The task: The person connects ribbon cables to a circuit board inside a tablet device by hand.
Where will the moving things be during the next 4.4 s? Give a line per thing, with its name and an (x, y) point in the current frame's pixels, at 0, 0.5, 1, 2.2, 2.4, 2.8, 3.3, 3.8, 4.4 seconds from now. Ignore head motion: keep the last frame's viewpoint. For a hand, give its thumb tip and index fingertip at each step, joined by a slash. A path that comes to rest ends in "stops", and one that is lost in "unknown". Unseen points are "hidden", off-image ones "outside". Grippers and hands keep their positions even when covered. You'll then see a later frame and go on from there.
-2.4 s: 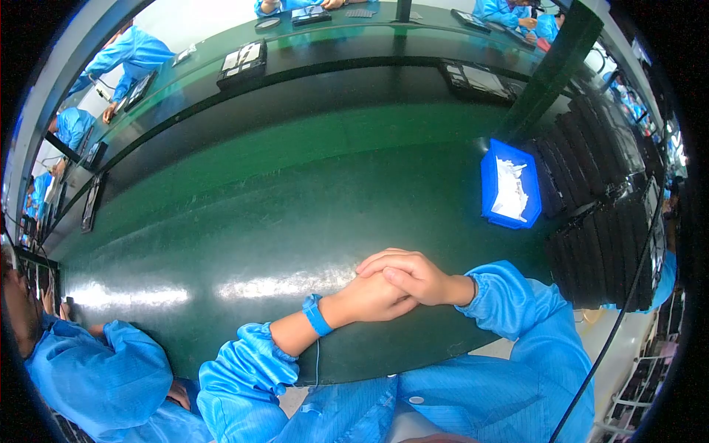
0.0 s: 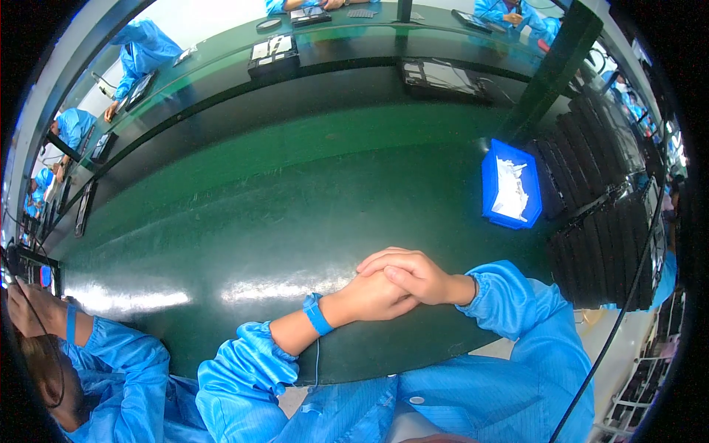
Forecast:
opened tablet with silver panel: (441, 79) (441, 79) (414, 77) (380, 127) (378, 123) (358, 97) (321, 198) (317, 260) (322, 251)
left hand: (414, 301)/(417, 290) (413, 305)/(417, 291) (425, 301)/(411, 298) (399, 291)/(384, 289) (390, 269)/(384, 270) (358, 216)/(357, 205) (336, 267)/(277, 208) (310, 331)/(258, 267) (306, 328)/(273, 276)

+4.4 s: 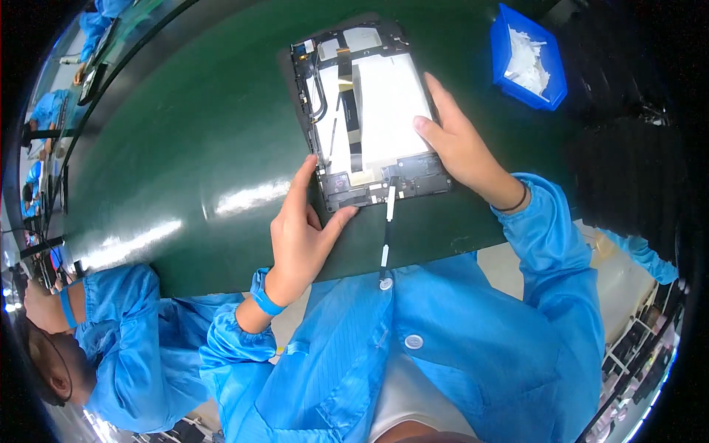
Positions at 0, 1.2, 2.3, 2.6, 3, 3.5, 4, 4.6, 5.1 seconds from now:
opened tablet with silver panel: (369, 116) (358, 126) (365, 136) stops
wide black ribbon cable: (350, 111) (350, 111) (374, 239) (374, 239) (379, 248) (353, 138) (358, 132) (359, 174) (359, 174)
narrow black ribbon cable: (388, 230) (388, 230) (388, 230) (388, 230) (388, 230) (388, 230) (388, 230) (402, 259) (396, 226)
white adhesive backing strip: hidden hidden (365, 182) (362, 185) (378, 141) hidden hidden hidden hidden
small white adhesive backing strip: (391, 203) (391, 203) (391, 203) (391, 203) (391, 203) (391, 203) (391, 203) (391, 203) (392, 170)
left hand: (349, 214)/(305, 157) (343, 174)/(314, 129) (343, 220)/(368, 221) (345, 218)/(366, 221) (344, 221)/(365, 226) (355, 131)/(346, 122) (353, 133)/(345, 121) (355, 199)/(374, 195) (370, 197)/(386, 190)
right hand: (416, 119)/(419, 74) (426, 173)/(397, 127) (366, 171)/(373, 160) (370, 191)/(374, 176) (388, 130)/(394, 120) (511, 59)/(509, 44) (395, 197)/(369, 169) (401, 199)/(390, 195) (399, 182)/(390, 168)

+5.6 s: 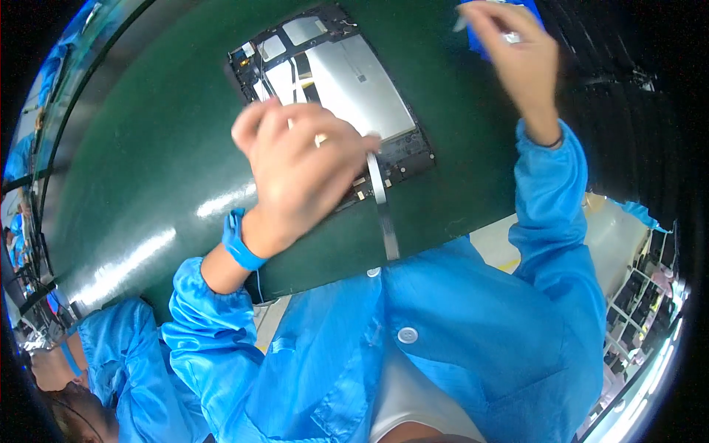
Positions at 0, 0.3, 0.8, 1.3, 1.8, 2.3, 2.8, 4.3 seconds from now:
narrow black ribbon cable: (380, 194) (347, 110) (349, 113) (347, 113) (358, 109) (357, 110) (357, 111) (354, 117)
left hand: (360, 156)/(372, 147) (351, 107)/(340, 108) (351, 112)/(341, 111) (347, 114)/(329, 120) (354, 110)/(336, 113) stops
right hand: (474, 30)/(472, 13) (489, 51)/(489, 34) (392, 172)/(386, 162) (388, 171)/(383, 164) (400, 163)/(394, 158) (396, 165)/(392, 160) (400, 165)/(390, 157) (389, 166)/(389, 160)

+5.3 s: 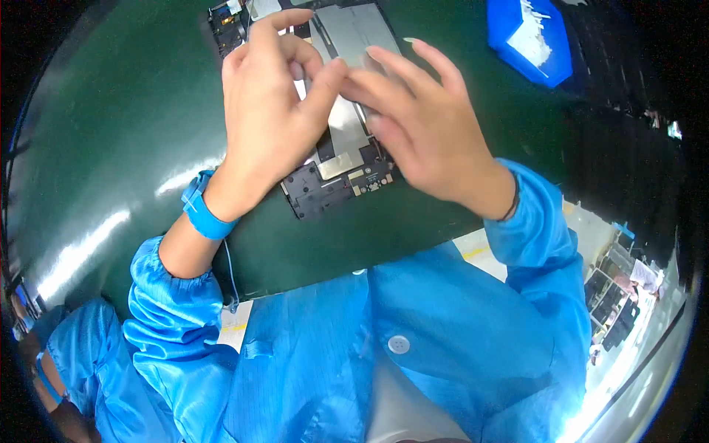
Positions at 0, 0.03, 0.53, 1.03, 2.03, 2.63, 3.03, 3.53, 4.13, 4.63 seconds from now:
opened tablet with silver panel: (323, 97) (323, 97) (333, 89) (308, 72) outside stops
opened tablet with silver panel: hidden hidden hidden outside outside outside hidden (478, 43) (459, 77) (445, 67)
narrow black ribbon cable: (340, 69) (338, 66) outside outside outside outside outside hidden hidden hidden
left hand: (338, 74)/(321, 25) (339, 68)/(325, 30) (346, 124)/(347, 54) (261, 108)/(198, 67) (290, 70)/(303, 58) (312, 56)/(327, 49) (310, 29)/outside (429, 144)/(350, 66) (455, 169)/(488, 145) (466, 165)/(498, 164)
right hand: (378, 125)/(355, 82) (379, 114)/(350, 75) (392, 61)/(397, 11) (383, 78)/(384, 29) outside outside unknown

